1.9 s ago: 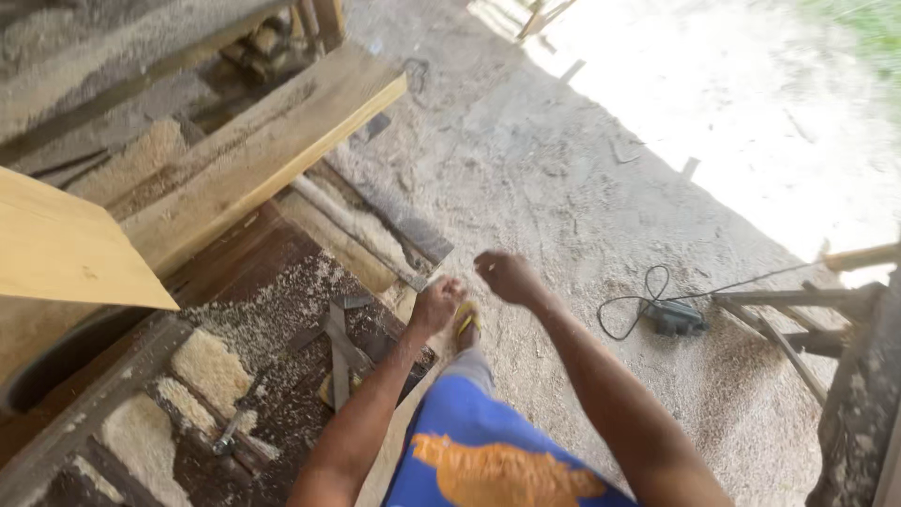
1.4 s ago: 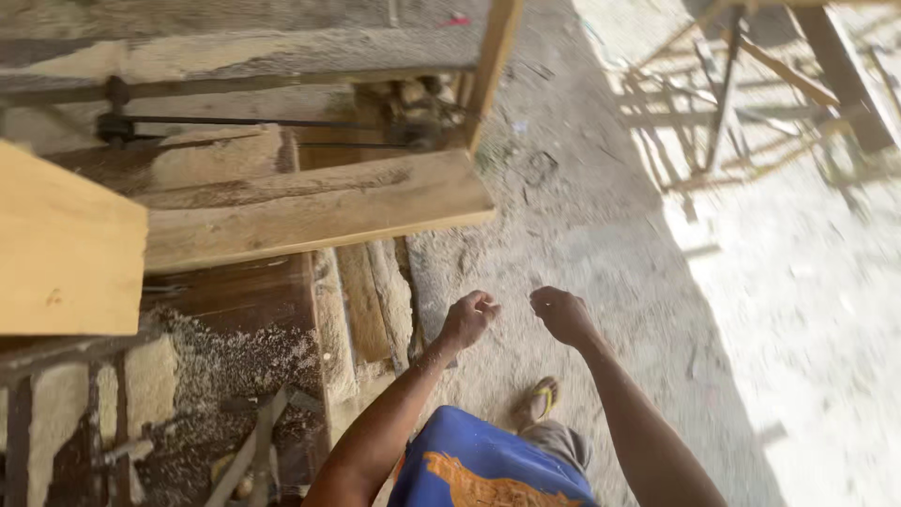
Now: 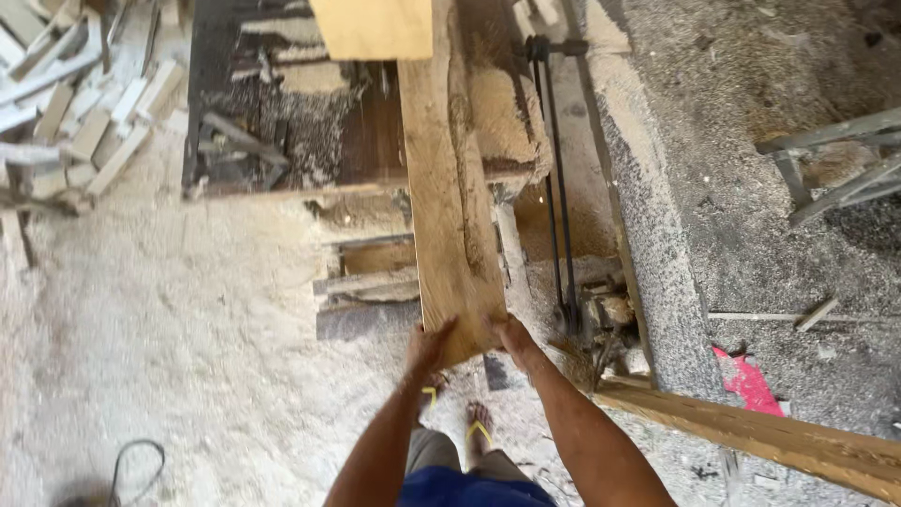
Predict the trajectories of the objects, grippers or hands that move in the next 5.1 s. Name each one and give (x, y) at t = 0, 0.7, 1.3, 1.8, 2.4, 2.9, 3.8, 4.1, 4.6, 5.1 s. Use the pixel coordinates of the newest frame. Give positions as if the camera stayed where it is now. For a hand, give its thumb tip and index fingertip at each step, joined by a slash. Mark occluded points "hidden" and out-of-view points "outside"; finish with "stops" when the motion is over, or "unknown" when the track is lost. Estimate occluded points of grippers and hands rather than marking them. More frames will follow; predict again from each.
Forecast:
long wooden plank with a bark streak: (445, 169) (448, 169) (463, 287) (471, 357) (485, 444) outside outside outside outside outside
left hand: (458, 314)/(434, 325) (467, 320)/(462, 288) (495, 501)/(477, 482) outside outside outside outside outside outside outside
right hand: (471, 306)/(477, 310) (477, 284)/(494, 321) (500, 484)/(490, 472) outside outside outside outside outside outside outside

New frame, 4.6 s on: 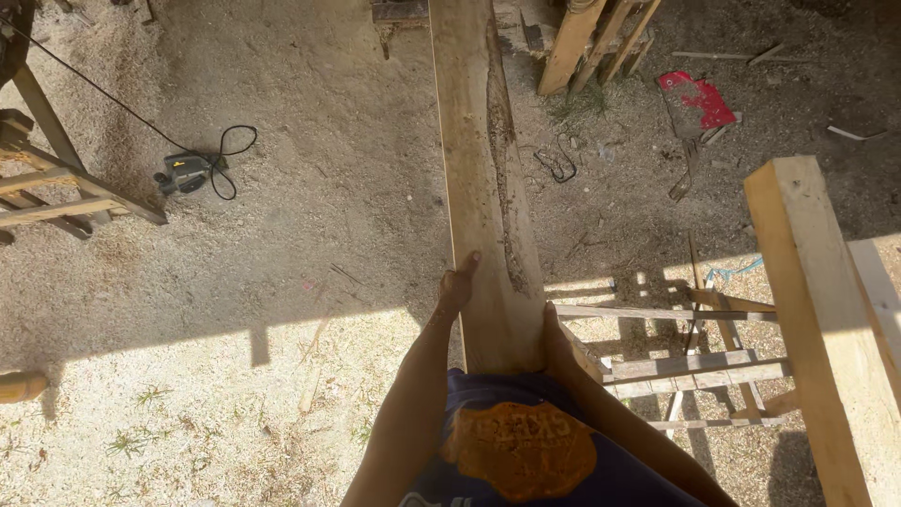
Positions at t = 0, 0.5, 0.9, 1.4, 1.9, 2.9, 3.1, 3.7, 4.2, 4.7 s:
long wooden plank with a bark streak: (481, 162) (493, 139) (495, 131) (492, 128) (487, 121) (486, 109) (488, 107) (496, 126) (488, 92) (488, 97)
left hand: (481, 254)/(463, 247) (500, 235)/(506, 211) (509, 219)/(517, 201) (511, 209)/(507, 202) (499, 203)/(501, 192) (492, 198)/(502, 184) (496, 191)/(497, 182) (504, 210)/(504, 196) (498, 181)/(498, 179) (494, 174)/(493, 173)
right hand: (549, 293)/(525, 304) (569, 267)/(555, 294) (569, 258)/(560, 289) (563, 250)/(554, 266) (556, 241)/(534, 265) (553, 221)/(530, 247) (553, 217)/(528, 243) (564, 238)/(543, 269) (557, 214)/(544, 249) (553, 202)/(539, 239)

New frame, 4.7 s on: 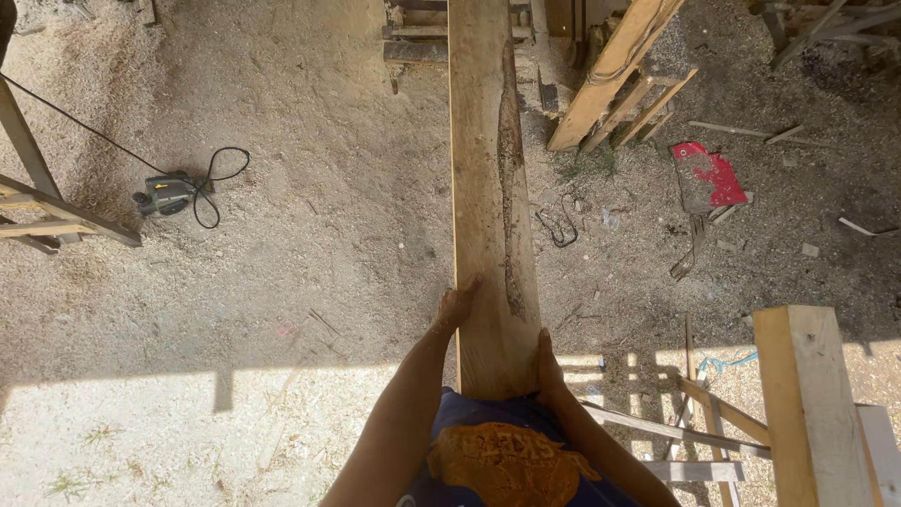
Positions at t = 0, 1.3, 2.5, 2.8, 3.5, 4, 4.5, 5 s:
long wooden plank with a bark streak: (487, 183) (484, 150) (483, 106) (483, 99) (484, 84) (485, 65) (481, 78) (480, 61)
left hand: (484, 267)/(485, 259) (480, 227)/(475, 231) (482, 190)/(455, 218) (481, 183)/(453, 214) (478, 197)/(457, 221) (485, 177)/(466, 205) (481, 186)/(471, 219) (480, 165)/(454, 196)
right hand: (544, 313)/(526, 337) (537, 271)/(509, 287) (532, 225)/(511, 252) (533, 215)/(517, 247) (534, 196)/(506, 219) (535, 176)/(506, 200) (526, 184)/(495, 211) (526, 154)/(491, 180)

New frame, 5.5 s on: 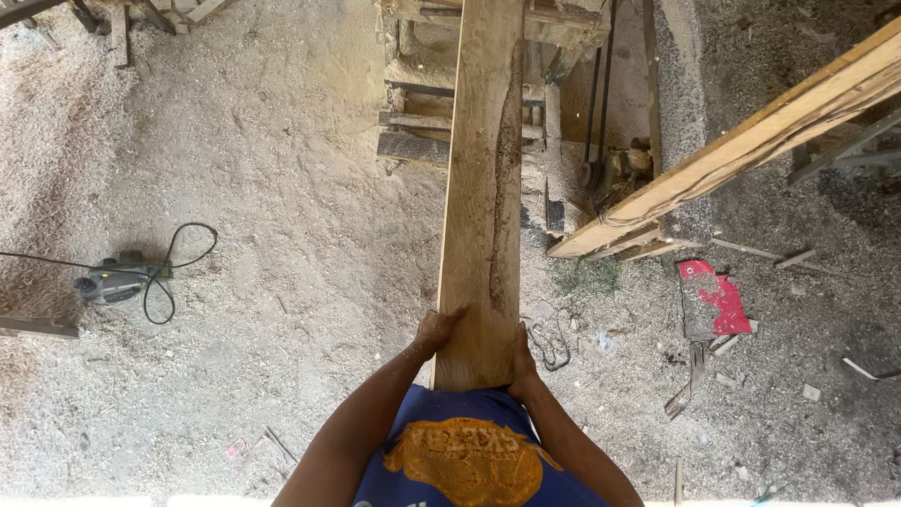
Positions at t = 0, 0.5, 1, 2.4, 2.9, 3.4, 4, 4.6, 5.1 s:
long wooden plank with a bark streak: (483, 183) (483, 164) (483, 132) (491, 85) (486, 89) (484, 88) (487, 64) (489, 43) (488, 26)
left hand: (469, 301)/(442, 318) (470, 276)/(457, 302) (470, 251)/(458, 279) (476, 198)/(450, 228) (473, 192)/(454, 219) (469, 193)/(448, 217) (472, 179)/(463, 203) (473, 159)/(458, 187) (472, 151)/(458, 179)
right hand: (525, 313)/(486, 322) (523, 287)/(483, 297) (522, 261)/(487, 274) (525, 202)/(486, 223) (523, 193)/(480, 216) (523, 187)/(482, 206) (525, 170)/(488, 190) (525, 150)/(489, 174) (522, 148)/(492, 174)

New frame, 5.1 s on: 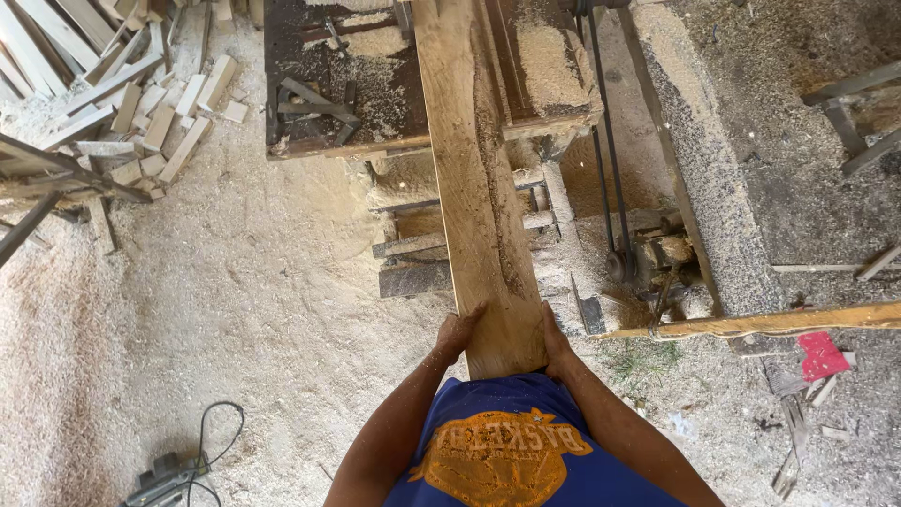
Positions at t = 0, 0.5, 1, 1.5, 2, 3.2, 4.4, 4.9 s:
long wooden plank with a bark streak: (473, 176) (473, 162) (471, 153) (467, 135) (469, 127) (542, 132) stops
left hand: (488, 299)/(479, 320) (484, 279)/(476, 303) (484, 257)/(479, 284) (479, 236)/(472, 263) (474, 221)/(451, 243) (265, 145)/(266, 156) outside outside
right hand: (545, 292)/(516, 311) (540, 269)/(508, 287) (538, 247)/(504, 271) (533, 222)/(498, 247) (523, 195)/(519, 226) (229, 106)/(251, 122) outside outside

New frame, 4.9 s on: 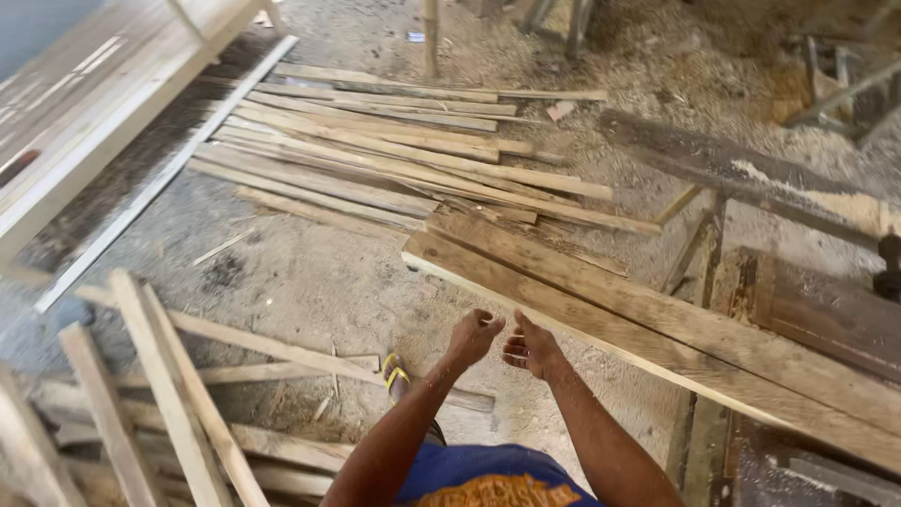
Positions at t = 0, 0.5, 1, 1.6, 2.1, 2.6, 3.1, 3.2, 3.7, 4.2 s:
long wooden plank with a bark streak: (704, 352) (644, 322) (628, 330) (580, 295) (553, 293) (536, 281) (532, 277) (530, 277) (514, 271) (503, 263)
left hand: (502, 318)/(489, 318) (497, 260)/(486, 248) (457, 272)/(477, 250) (461, 251)/(476, 241) (448, 250)/(466, 235) (432, 240)/(451, 231) (416, 235)/(436, 226) (413, 235)/(434, 226) (400, 230)/(421, 222) (387, 224)/(408, 217)
right hand: (514, 303)/(509, 326) (511, 289)/(485, 320) (499, 288)/(483, 320) (497, 268)/(479, 330) (481, 275)/(454, 326) (462, 261)/(445, 298) (447, 257)/(423, 286) (445, 256)/(421, 286) (432, 250)/(411, 286) (416, 242)/(389, 274)

